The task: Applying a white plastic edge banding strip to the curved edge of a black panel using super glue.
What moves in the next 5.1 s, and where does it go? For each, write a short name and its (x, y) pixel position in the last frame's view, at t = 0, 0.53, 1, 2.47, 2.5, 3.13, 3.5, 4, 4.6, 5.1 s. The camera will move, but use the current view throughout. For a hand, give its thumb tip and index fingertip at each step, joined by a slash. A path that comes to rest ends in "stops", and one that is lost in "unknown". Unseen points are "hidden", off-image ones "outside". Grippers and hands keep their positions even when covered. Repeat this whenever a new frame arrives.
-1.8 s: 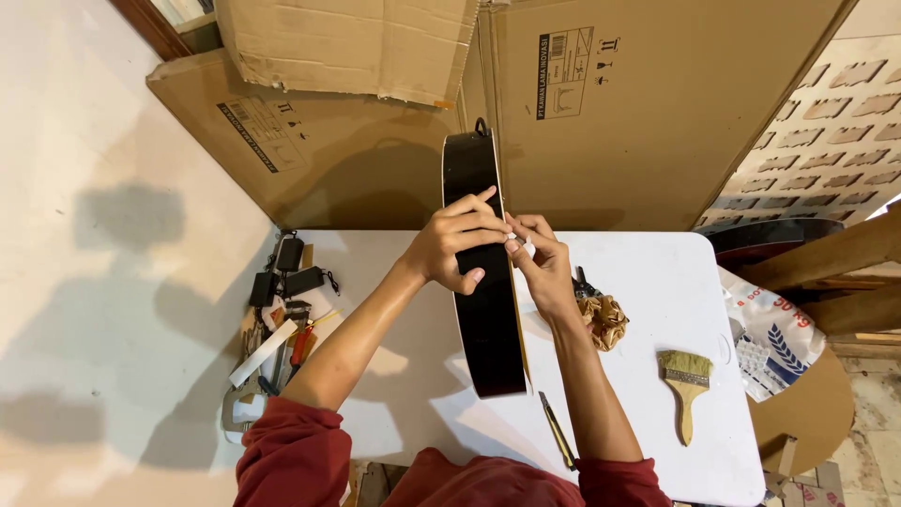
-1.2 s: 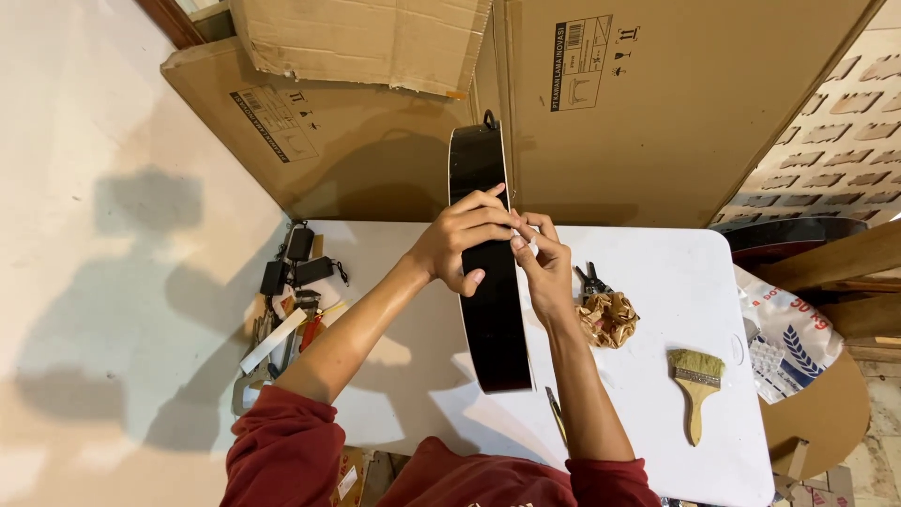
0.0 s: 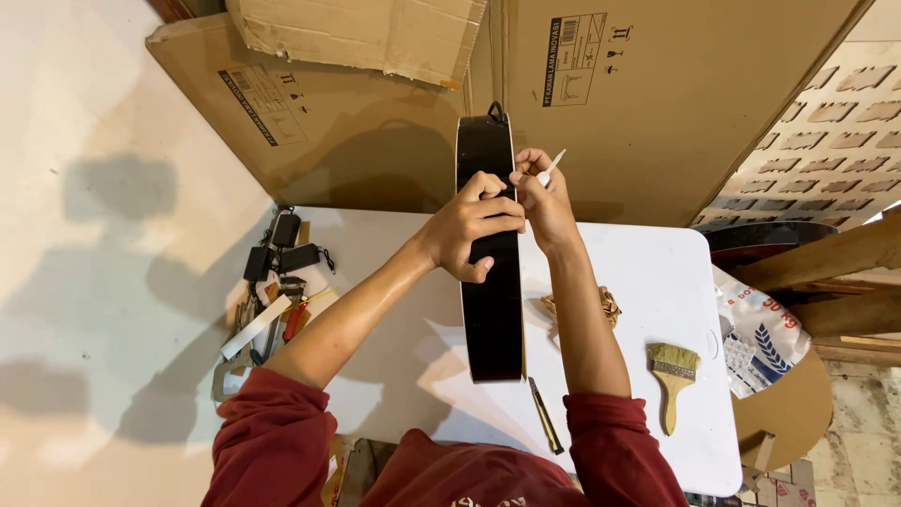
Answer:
small white super glue bottle: (545, 176) (543, 175) (555, 172) (537, 190) (537, 191) (536, 201) (536, 204) (536, 209) (536, 209) (528, 206)
left hand: (494, 264)/(526, 232) (493, 266)/(525, 234) (503, 270)/(529, 231) (494, 267)/(515, 237) (494, 267)/(514, 237) (494, 269)/(514, 239) (494, 270)/(523, 236) (487, 278)/(487, 234) (486, 273)/(476, 228) (475, 263)/(459, 225)
right hand: (513, 174)/(518, 159) (513, 174)/(517, 157) (521, 175)/(524, 159) (516, 193)/(512, 170) (516, 194)/(512, 171) (517, 198)/(510, 181) (523, 213)/(518, 173) (517, 211)/(529, 188) (516, 202)/(531, 196) (510, 198)/(521, 194)

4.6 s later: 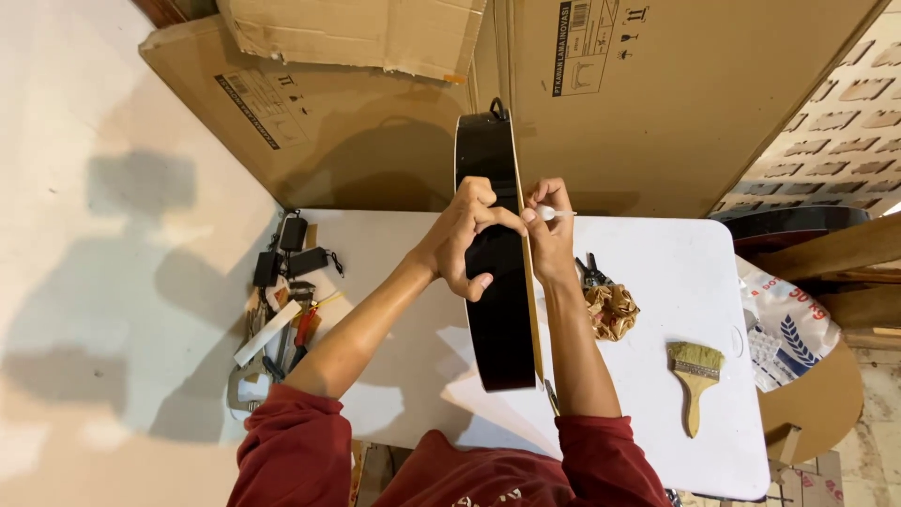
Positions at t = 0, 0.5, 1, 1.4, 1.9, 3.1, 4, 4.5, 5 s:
black curved guitar-like body with white edging: (496, 252) (488, 251) (491, 250) (496, 250) (496, 251) (485, 257) (484, 257) (471, 259) (472, 256)
small white super glue bottle: (546, 213) (537, 210) (541, 211) (544, 211) (545, 215) (544, 192) (549, 181) (532, 207) (543, 205)
left hand: (495, 288)/(482, 240) (482, 277)/(464, 236) (486, 280)/(471, 248) (495, 276)/(482, 242) (506, 297)/(497, 262) (524, 260)/(511, 181) (518, 263)/(458, 182) (511, 253)/(450, 187) (507, 255)/(453, 185)
right hand: (525, 206)/(541, 198) (518, 202)/(529, 196) (523, 205)/(536, 198) (527, 206)/(538, 199) (529, 209)/(540, 203) (506, 197)/(525, 209) (510, 184)/(531, 200) (490, 221)/(522, 220) (502, 218)/(528, 219)

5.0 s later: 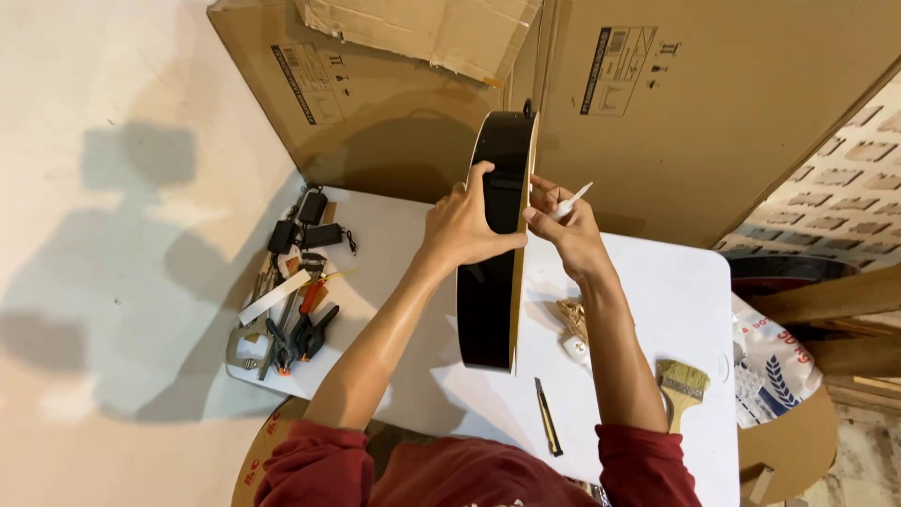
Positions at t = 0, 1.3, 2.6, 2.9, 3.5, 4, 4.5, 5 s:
black curved guitar-like body with white edging: (494, 241) (487, 240) (492, 237) (498, 230) (508, 230) (496, 227) (486, 224) (485, 208)
small white super glue bottle: (566, 206) (550, 220) (572, 247) (556, 256) (560, 267) (551, 266) (533, 274) (519, 271)
left hand: (531, 240)/(489, 171) (502, 246)/(476, 171) (507, 231)/(511, 186) (506, 209)/(529, 181) (529, 249)/(536, 184) (517, 241)/(517, 185) (501, 234)/(507, 181) (495, 234)/(503, 180)
right hand: (526, 212)/(550, 217) (508, 216)/(533, 226) (562, 224)/(549, 244) (524, 248)/(537, 210) (534, 252)/(545, 210) (521, 256)/(532, 213) (503, 257)/(510, 213) (497, 264)/(511, 205)

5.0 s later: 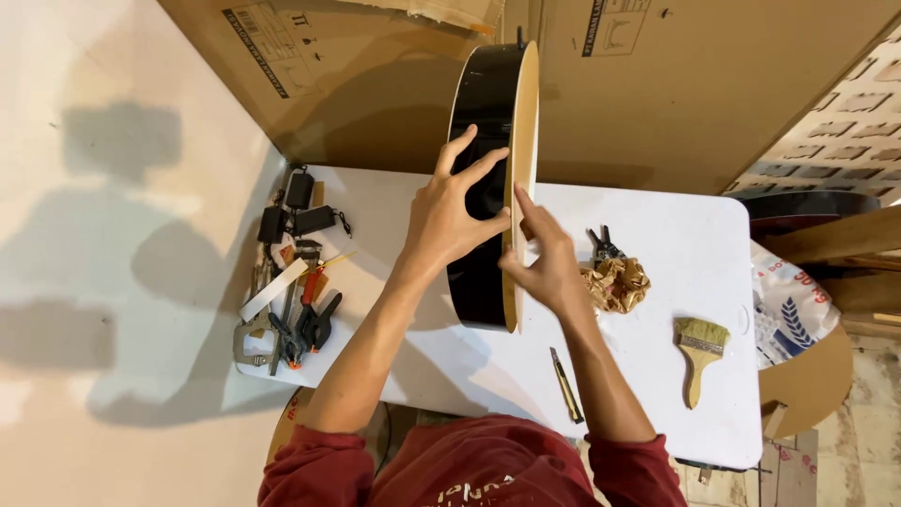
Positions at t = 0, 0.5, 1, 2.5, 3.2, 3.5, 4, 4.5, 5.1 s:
black curved guitar-like body with white edging: (490, 187) (494, 190) (499, 196) (516, 200) (519, 195) stops
small white super glue bottle: (532, 253) (538, 306) (551, 320) (580, 278) (572, 245) (574, 247) (580, 248) stops
left hand: (504, 217)/(508, 154) (515, 216)/(516, 152) (521, 215)/(522, 154) (545, 218)/(551, 158) (551, 208)/(552, 151) (558, 213)/(559, 154) (564, 211)/(570, 155) (560, 214)/(566, 157) (563, 218)/(566, 154)
right hand: (507, 247)/(519, 181) (532, 303)/(533, 250) (540, 303)/(539, 263) (561, 271)/(563, 219) (555, 226)/(556, 185) (557, 228)/(558, 188) (562, 228)/(563, 189) (565, 229)/(563, 191) (559, 229)/(562, 182)

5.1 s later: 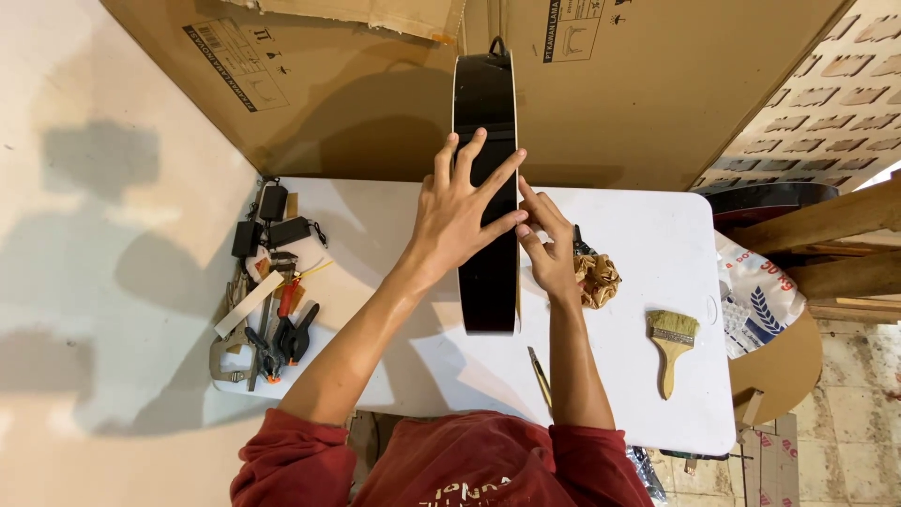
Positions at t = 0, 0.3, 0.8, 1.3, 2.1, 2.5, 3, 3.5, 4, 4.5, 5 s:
small white super glue bottle: (543, 238) (543, 234) (540, 233) (546, 261) (551, 266) (546, 272) (547, 279) (549, 278) (554, 268) (552, 269) (575, 156)
left hand: (523, 215)/(521, 152) (519, 214)/(518, 154) (519, 209)/(515, 144) (519, 206)/(512, 143) (522, 206)/(516, 141) (523, 210)/(521, 144) (527, 213)/(529, 150) (520, 228)/(520, 161) (539, 243)/(529, 157) (524, 233)/(528, 163) (528, 234)/(530, 171)
right hand: (521, 225)/(522, 180) (516, 220)/(519, 174) (526, 206)/(509, 183) (516, 249)/(517, 210) (523, 246)/(520, 211) (517, 251)/(520, 215) (517, 258)/(520, 220) (521, 255)/(517, 223) (528, 245)/(524, 206) (524, 252)/(523, 207) (539, 139)/(537, 145)

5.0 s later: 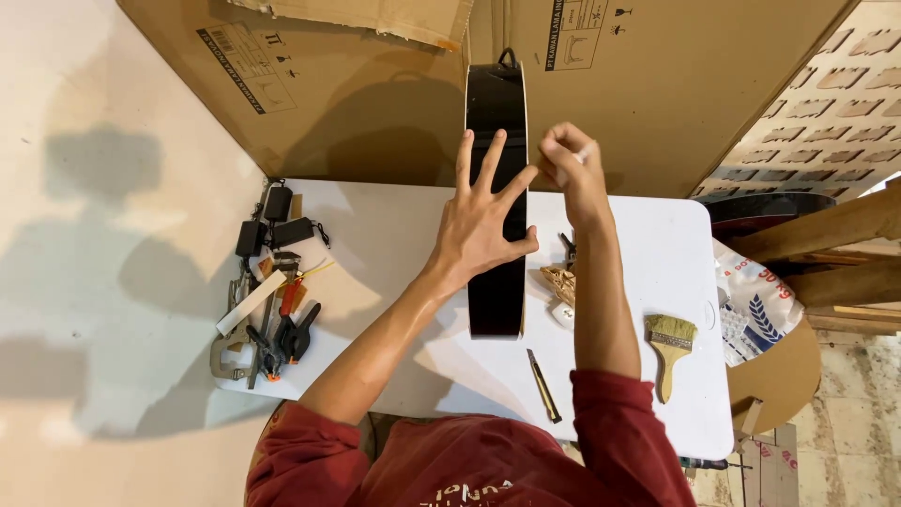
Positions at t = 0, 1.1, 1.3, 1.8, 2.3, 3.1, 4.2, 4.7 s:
small white super glue bottle: (577, 158) (553, 158) (552, 160) (561, 161) (561, 160) (556, 176) (559, 158) (559, 160)
left hand: (531, 232)/(534, 171) (528, 237)/(524, 172) (522, 236)/(522, 174) (546, 244)/(536, 166) (536, 237)/(532, 172) (533, 251)/(534, 183) stops
right hand: (542, 140)/(541, 147) (514, 148)/(518, 146) (518, 146)/(517, 147) (530, 147)/(526, 142) (528, 147)/(524, 146) (557, 148)/(554, 155) (525, 153)/(529, 147) (528, 149)/(529, 147)

